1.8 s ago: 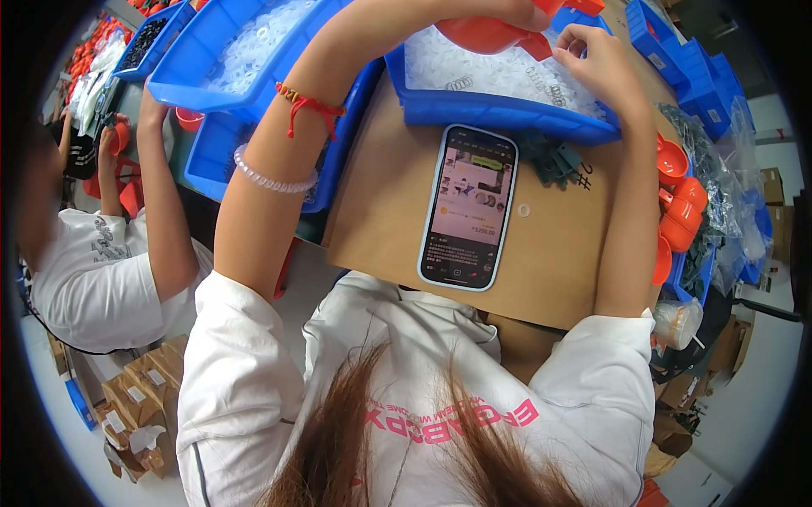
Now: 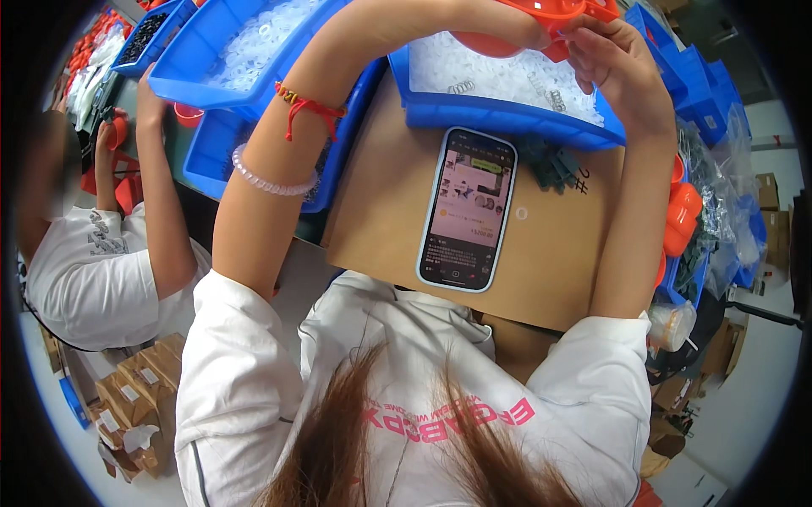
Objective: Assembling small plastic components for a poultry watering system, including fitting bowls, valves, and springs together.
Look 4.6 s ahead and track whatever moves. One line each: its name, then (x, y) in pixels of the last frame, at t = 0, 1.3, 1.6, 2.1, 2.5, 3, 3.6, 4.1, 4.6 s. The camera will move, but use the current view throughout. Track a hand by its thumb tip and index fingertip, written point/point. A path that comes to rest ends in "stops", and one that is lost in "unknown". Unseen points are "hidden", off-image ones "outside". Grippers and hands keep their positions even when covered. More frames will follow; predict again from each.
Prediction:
pair of red plastic bowls: hidden (522, 13) (525, 22) (515, 32) (531, 20) (536, 25) outside (502, 1) (512, 48)
right hand: (584, 34)/(560, 31) (556, 12)/(553, 1) (561, 7)/outside (558, 87)/(555, 72) (597, 84)/(584, 76) (542, 64)/(542, 52) (576, 18)/(583, 12) (569, 12)/(571, 8) outside

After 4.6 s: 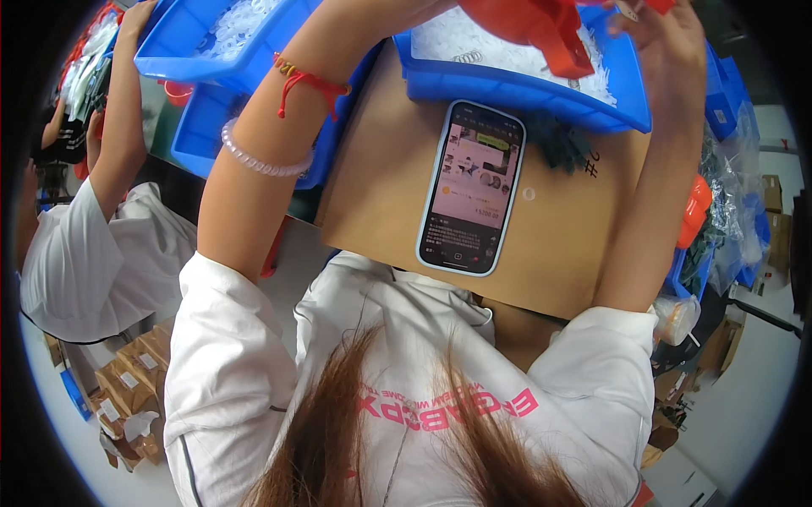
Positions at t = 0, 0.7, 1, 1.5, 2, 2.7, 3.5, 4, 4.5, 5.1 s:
pair of red plastic bowls: (527, 15) (542, 19) (554, 35) (557, 37) (560, 40) outside (404, 244) (337, 244) (440, 329) (445, 324)
metal coil spring: hidden hidden (554, 115) (554, 118) (554, 121) (523, 209) (469, 325) (418, 320) hidden hidden
metal coil spring: hidden hidden hidden (646, 94) (626, 89) (589, 122) (506, 193) (424, 181) (523, 319) (513, 320)
left hand: outside (576, 69)/(591, 20) (559, 92)/(592, 48) unknown
right hand: outside (690, 32)/(677, 28) (673, 99)/(666, 80) (658, 114)/(654, 91) (646, 104)/(640, 80) (587, 160)/(591, 137) (559, 267)/(569, 216) (559, 271)/(578, 231) (516, 348)/(550, 287) (491, 337)/(524, 298)

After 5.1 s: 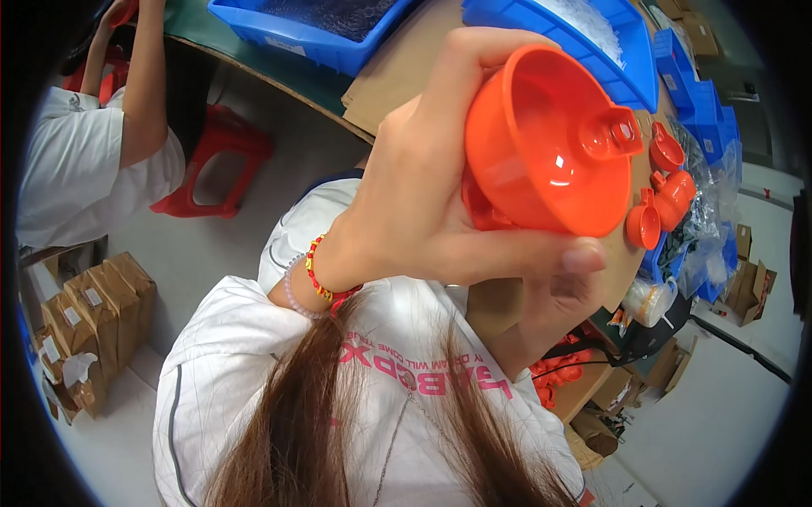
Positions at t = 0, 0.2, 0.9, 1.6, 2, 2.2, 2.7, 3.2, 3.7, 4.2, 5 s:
pair of red plastic bowls: (548, 146) (542, 147) (526, 121) (487, 106) (468, 110) (468, 112) (494, 222) (503, 239) (508, 215) (503, 170) (401, 109)
dark green valve housing: hidden hidden (529, 244) (518, 224) (483, 217) (480, 220) hidden hidden hidden hidden (454, 197)
dark green valve housing: hidden hidden hidden hidden (594, 131) (589, 157) (598, 236) (581, 241) (593, 247) (577, 254) (494, 115)
metal coil spring: (623, 131) (622, 133) (606, 108) (592, 101) (562, 124) (560, 129) (563, 234) (562, 243) (555, 239) hidden hidden
small white ring washer: (551, 132) (551, 132) (551, 132) (551, 132) (551, 132) (551, 132) (551, 132) (551, 132) (551, 132) (551, 132) (570, 133)
left hand: (567, 305)/(534, 50) (569, 294)/(533, 50) (587, 219)/(512, 45) (523, 139)/(497, 47) (488, 167)/(482, 55) (485, 178)/(485, 59) (498, 304)/(537, 157) (505, 306)/(550, 178) (514, 305)/(553, 157) (538, 236)/(531, 119) (385, 74)/(407, 33)
right hand: (518, 245)/(559, 202) (516, 241)/(553, 200) (495, 232)/(528, 192) (586, 222)/(614, 177) (586, 132)/(593, 115) (582, 171)/(589, 140) (575, 261)/(603, 204) (548, 268)/(580, 205) (524, 259)/(571, 197) (514, 228)/(546, 188) (567, 149)/(572, 136)

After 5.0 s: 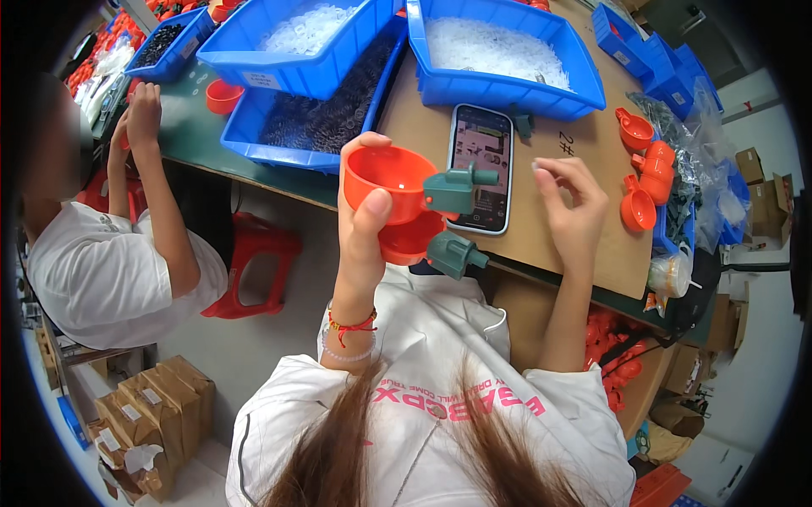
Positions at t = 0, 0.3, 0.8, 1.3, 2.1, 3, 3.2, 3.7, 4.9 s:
pair of red plastic bowls: (396, 203) (410, 206) (401, 204) (379, 207) (305, 205) (312, 201) (300, 200) (350, 195) (363, 201)
dark green valve housing: (453, 255) (465, 261) (457, 258) (435, 266) (370, 243) (376, 238) (368, 222) (419, 222) (441, 232)
dark green valve housing: (457, 190) (473, 202) (464, 201) (445, 205) (355, 176) (359, 171) (337, 156) (394, 148) (436, 173)
small white ring washer: (534, 166) (517, 189) (501, 194) hidden hidden hidden hidden hidden hidden
small white ring washer: hidden hidden hidden hidden hidden hidden hidden (444, 216) (467, 228)
left hand: (376, 186)/(382, 139) (399, 197)/(400, 142) (377, 192)/(392, 143) (358, 202)/(373, 148) (269, 196)/(299, 150) (277, 188)/(300, 149) (259, 189)/(289, 152) (305, 175)/(342, 144) (360, 197)/(334, 146)
right hand: (537, 180)/(538, 167) (506, 201)/(519, 178) (490, 212)/(505, 186) (476, 199)/(434, 123) (323, 32)/(326, 23) (310, 8)/outside (321, 1)/outside (448, 217)/(449, 204) (465, 240)/(471, 215)

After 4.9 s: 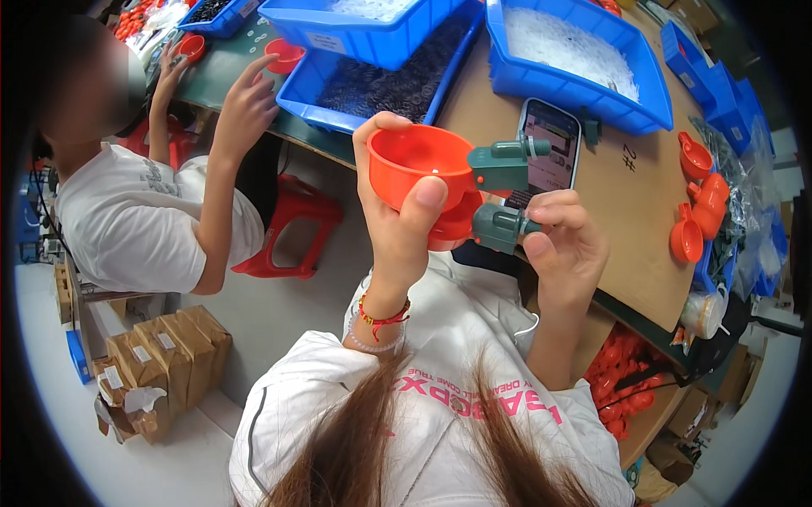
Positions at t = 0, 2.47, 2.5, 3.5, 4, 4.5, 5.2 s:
pair of red plastic bowls: (709, 205) (711, 207) (712, 210) (534, 306) (435, 404) (411, 315) (489, 132)
left hand: (423, 175)/(399, 119) (273, 165)/(257, 142) (276, 166)/(261, 142) (502, 227)/(539, 239) (442, 447)/(459, 318) (374, 304)/(435, 199) (444, 143)/(468, 89)
right hand: (522, 238)/(532, 214) (715, 217)/(731, 182) (714, 225)/(730, 186) (568, 328)/(589, 307) (472, 337)/(469, 298) (603, 111)/(602, 97) (564, 45)/(567, 41)

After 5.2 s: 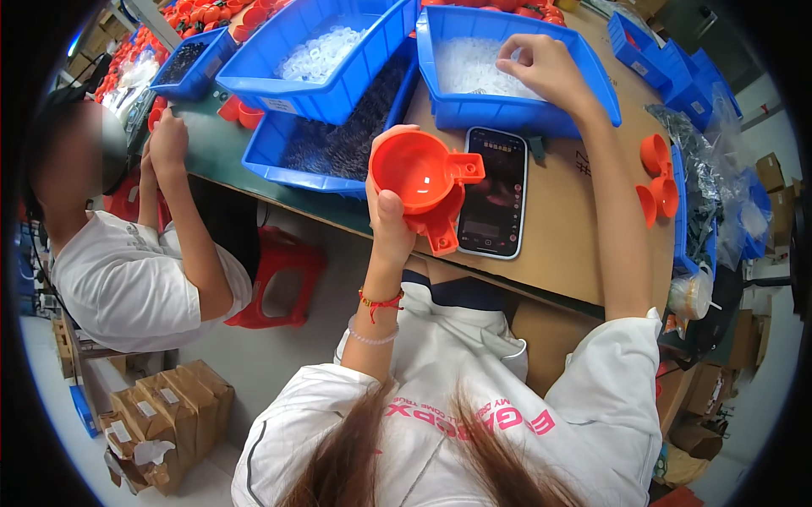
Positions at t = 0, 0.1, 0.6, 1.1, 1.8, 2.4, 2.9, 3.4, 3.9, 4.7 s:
pair of red plastic bowls: (416, 177) (420, 178) (435, 187) (437, 193) (434, 192) (432, 193) (412, 181) (418, 177) (425, 181) (382, 188)
small white plastic plug: hidden hidden (513, 156) (489, 188) (491, 189) (487, 193) (466, 164) (462, 156) (469, 161) (427, 148)
left hand: (381, 193)/(410, 132) (389, 195)/(413, 133) (432, 214)/(425, 140) (440, 216)/(433, 147) (432, 212)/(429, 144) (419, 211)/(427, 145) (395, 193)/(403, 132) (426, 200)/(399, 132) (446, 208)/(409, 133) (369, 220)/(354, 149)
right hand: (502, 66)/(506, 62) (506, 54)/(512, 50) (533, 163)/(517, 153) (509, 191)/(493, 186) (512, 189)/(497, 187) (489, 191)/(475, 166) (512, 84)/(512, 77) (537, 108)/(537, 104) (486, 243)/(476, 234) (441, 224)/(454, 197)

